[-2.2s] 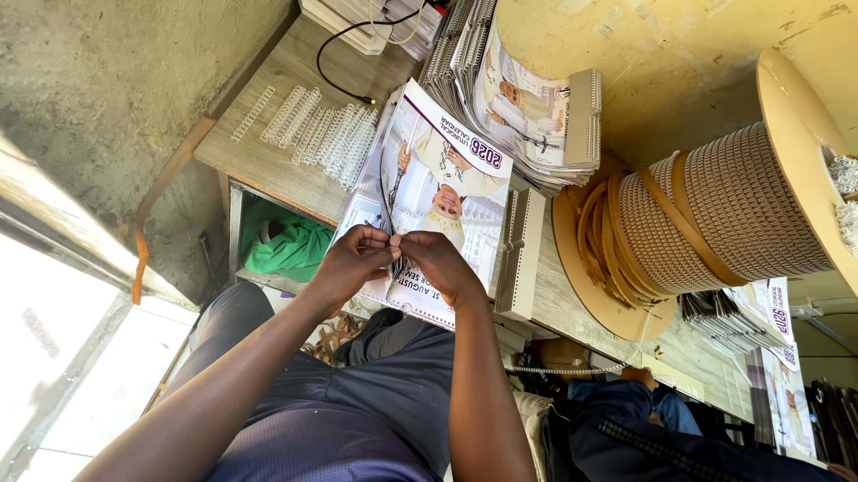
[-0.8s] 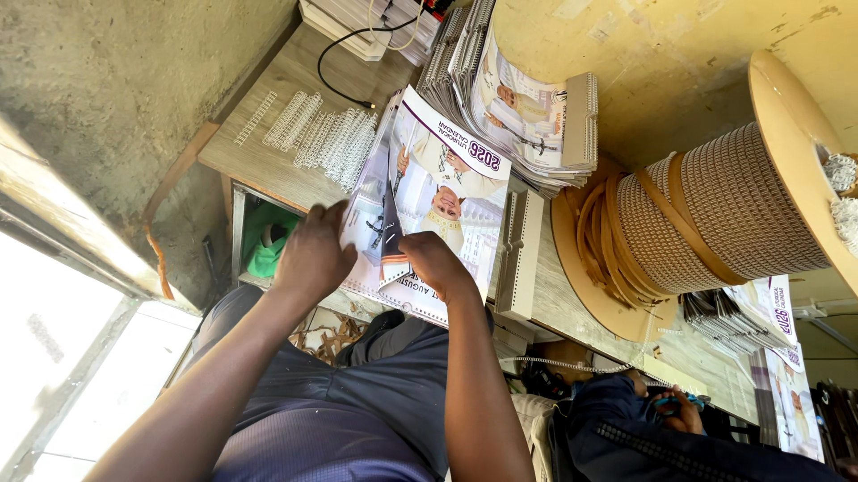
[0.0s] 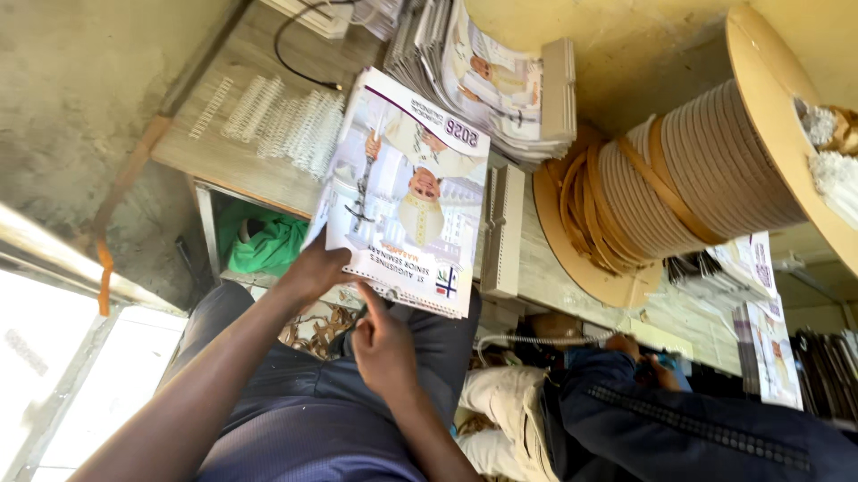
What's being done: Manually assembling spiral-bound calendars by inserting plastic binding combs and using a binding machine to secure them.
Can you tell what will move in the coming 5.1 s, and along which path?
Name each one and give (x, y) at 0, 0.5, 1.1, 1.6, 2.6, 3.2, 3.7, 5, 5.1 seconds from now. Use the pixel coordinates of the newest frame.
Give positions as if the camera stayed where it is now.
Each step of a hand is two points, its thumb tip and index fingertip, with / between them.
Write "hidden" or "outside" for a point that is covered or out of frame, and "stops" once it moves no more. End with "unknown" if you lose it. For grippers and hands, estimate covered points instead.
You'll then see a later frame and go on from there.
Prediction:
2026 liturgical calendar: (413, 194) (411, 195) (408, 202) (400, 205) (400, 210) stops
punched cardboard strip: (508, 230) (508, 230) (508, 230) (516, 225) (516, 227) (405, 283) (376, 298) stops
left hand: (353, 258)/(336, 220) (348, 258)/(330, 219) (333, 279)/(318, 250) (329, 300)/(324, 307) (334, 315)/(347, 316) (332, 304)/(347, 318) (332, 316)/(339, 314) (307, 309)/(324, 266) (307, 309)/(324, 267)
right hand: (363, 327)/(361, 284) (401, 338)/(435, 304) (471, 327)/(461, 330) (508, 287)/(503, 281) (512, 285)/(506, 283) (490, 320)/(484, 312) (460, 333)/(457, 306) (417, 332)/(428, 297) (417, 331)/(428, 297)

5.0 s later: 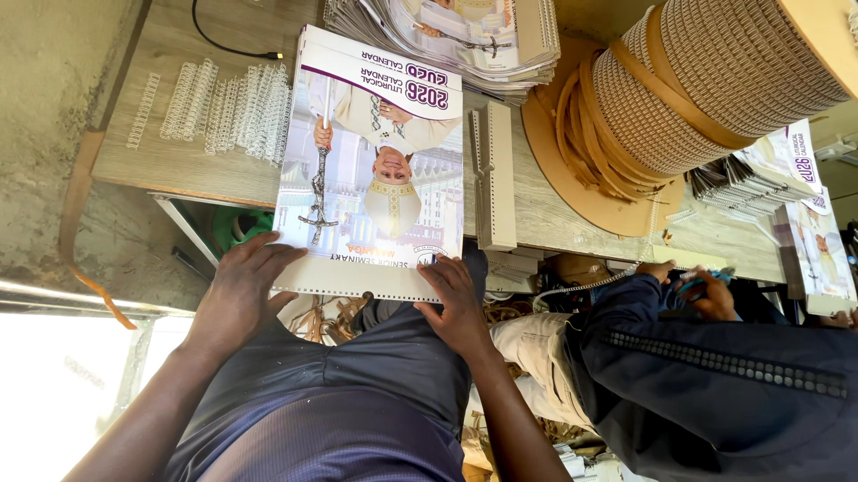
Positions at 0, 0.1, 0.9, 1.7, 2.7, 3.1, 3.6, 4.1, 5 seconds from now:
white binding comb: (142, 110) (142, 110) (142, 110) (315, 301) stops
left hand: (294, 299)/(301, 253) (294, 300)/(301, 254) (175, 207)/(177, 197) (310, 296)/(307, 302) (295, 290)/(292, 287) (295, 291)/(291, 292) (209, 231)/(210, 258) (211, 148)/(215, 164) (196, 118)/(210, 112)
right hand: (414, 301)/(418, 264) (414, 301)/(418, 264) (464, 288)/(480, 261) (353, 339)/(366, 273) (325, 309)/(324, 294) (350, 304)/(365, 306) (349, 309)/(334, 312) (349, 320)/(336, 320) (335, 334)/(323, 336)

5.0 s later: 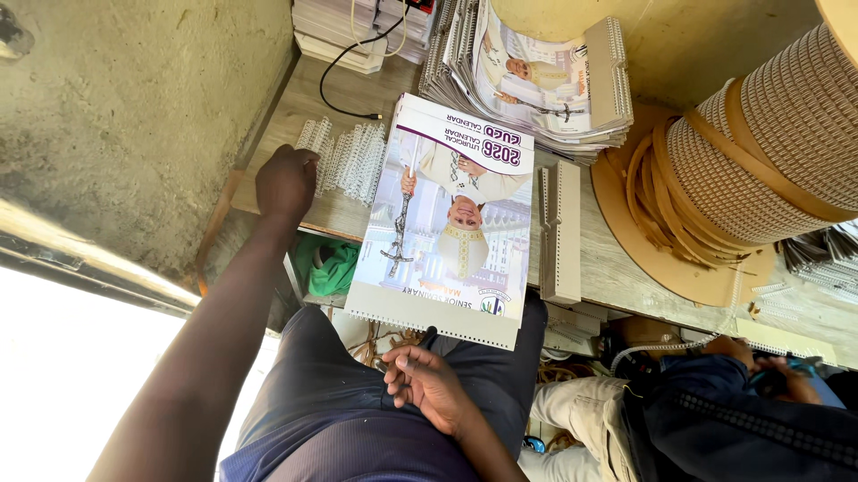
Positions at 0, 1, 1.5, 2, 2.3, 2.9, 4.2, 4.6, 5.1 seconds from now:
2026 liturgical calendar: (448, 225) (448, 225) (448, 225) (447, 224) (447, 222) (439, 224) (429, 234) (438, 244) (487, 256)
punched cardboard strip: (432, 316) (432, 316) (432, 316) (425, 316) (425, 314) (416, 317) (403, 328) (426, 342) (527, 363)
white binding comb: (385, 320) (385, 320) (385, 320) (378, 322) (378, 319) (368, 322) (352, 331) (379, 351) (485, 397)
white binding comb: (303, 145) (313, 137) (466, 368) (461, 345) (464, 342) (466, 346) (452, 358) (480, 361) (591, 358)
left hand: (307, 163)/(318, 158) (313, 151)/(312, 166) (443, 372)/(434, 376) (447, 354)/(437, 343) (456, 339)/(432, 337) (446, 340)/(427, 347) (377, 324)/(378, 329) (401, 340)/(406, 358) (377, 300)/(393, 332)
right hand: (396, 361)/(385, 361) (396, 362)/(385, 367) (456, 370)/(458, 361) (464, 352)/(468, 344) (463, 346)/(467, 336) (497, 353)/(499, 353) (459, 351)/(455, 357) (452, 352)/(449, 358) (542, 375)/(547, 359)

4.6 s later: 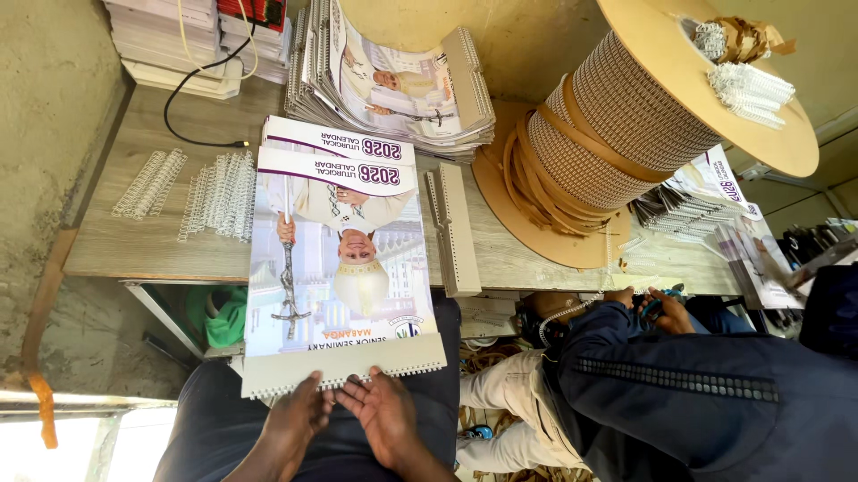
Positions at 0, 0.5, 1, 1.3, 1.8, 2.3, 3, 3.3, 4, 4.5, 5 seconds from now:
2026 liturgical calendar: (338, 265) (392, 266) (400, 238) (404, 110) (393, 83) (398, 89) (406, 84) stops
punched cardboard strip: (345, 367) (449, 359) (513, 281) (493, 114) (449, 70) (461, 79) stops
white binding comb: (295, 390) (416, 404) (516, 326) (506, 256) (493, 170) (484, 107) (481, 95) stops
white binding comb: (402, 371) (504, 340) (540, 233) (500, 61) (458, 35) (461, 38) (462, 47) stops
left hand: (317, 372)/(327, 389) (271, 340)/(295, 369) (287, 207)/(304, 190) (320, 96)/(324, 73) (327, 39)/(324, 46) (326, 58)/(317, 48) (224, 228)/(228, 217) (234, 352)/(238, 329) (268, 326)/(254, 312) (290, 299)/(274, 291) (295, 294)/(281, 285)
right hand: (372, 370)/(370, 376) (464, 368)/(466, 351) (515, 270)/(509, 264) (503, 99)/(502, 101) (456, 66)/(458, 68) (467, 61)/(467, 61) (334, 293)/(329, 266) (311, 343)/(298, 290) (309, 326)/(304, 283) (298, 306)/(306, 282) (300, 294)/(303, 287)

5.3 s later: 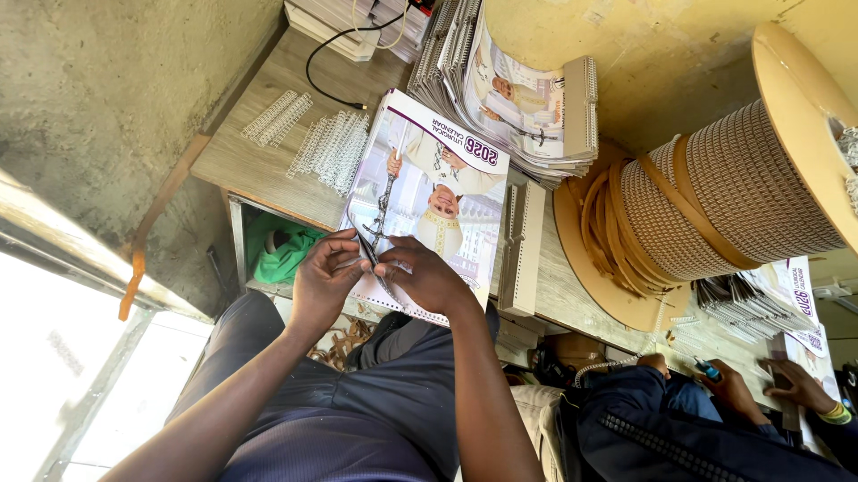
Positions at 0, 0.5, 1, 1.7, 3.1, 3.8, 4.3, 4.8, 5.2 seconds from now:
2026 liturgical calendar: (430, 205) (432, 207) (429, 206) (422, 224) (423, 218) (423, 217) (424, 217) (422, 225) (422, 225)
punched cardboard strip: (528, 248) (528, 248) (528, 248) (535, 241) (388, 311) (388, 305) (388, 304) (395, 308) (394, 311)
left hand: (369, 263)/(356, 250) (340, 281)/(335, 236) (380, 280)/(372, 298) (368, 309)/(384, 333) (354, 319)/(365, 321) (359, 317)/(367, 322) (359, 316)/(364, 321) (282, 303)/(295, 312) (290, 157)/(288, 145)
right hand: (378, 263)/(376, 260) (403, 250)/(396, 250) (437, 279)/(428, 287) (513, 298)/(529, 307) (434, 346)/(455, 312) (429, 342)/(438, 307) (429, 340)/(436, 309) (460, 338)/(474, 310) (491, 357)/(497, 340)

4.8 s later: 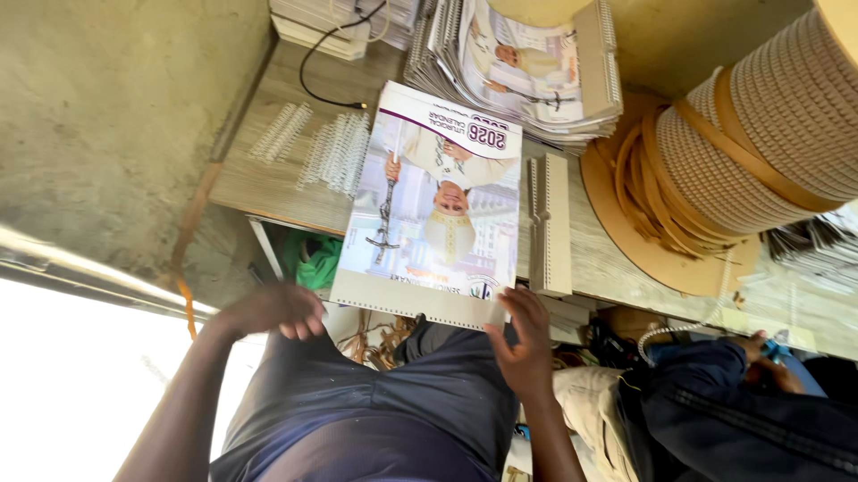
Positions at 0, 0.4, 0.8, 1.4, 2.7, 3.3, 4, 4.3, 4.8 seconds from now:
white binding comb: (294, 134) (292, 131) (294, 133) (292, 135) (437, 346) (377, 318) stops
white binding comb: (284, 133) (282, 128) (284, 130) (282, 132) (391, 322) (303, 296) (316, 301) (318, 300) (319, 334)
left hand: (310, 309)/(324, 315) (299, 166)/(295, 155) (280, 174)/(283, 162) (289, 162)/(280, 148) (392, 348)/(394, 356) (320, 291)/(343, 312) (350, 309)/(343, 316) (353, 301)/(330, 324) (295, 295)/(341, 302)
right hand: (489, 324)/(499, 294) (523, 340)/(528, 322) (530, 355)/(529, 340) (528, 354)/(523, 341) (420, 366)/(420, 316) (372, 317)/(362, 307) (400, 341)/(401, 341) (407, 320)/(415, 330) (389, 349)/(385, 344)

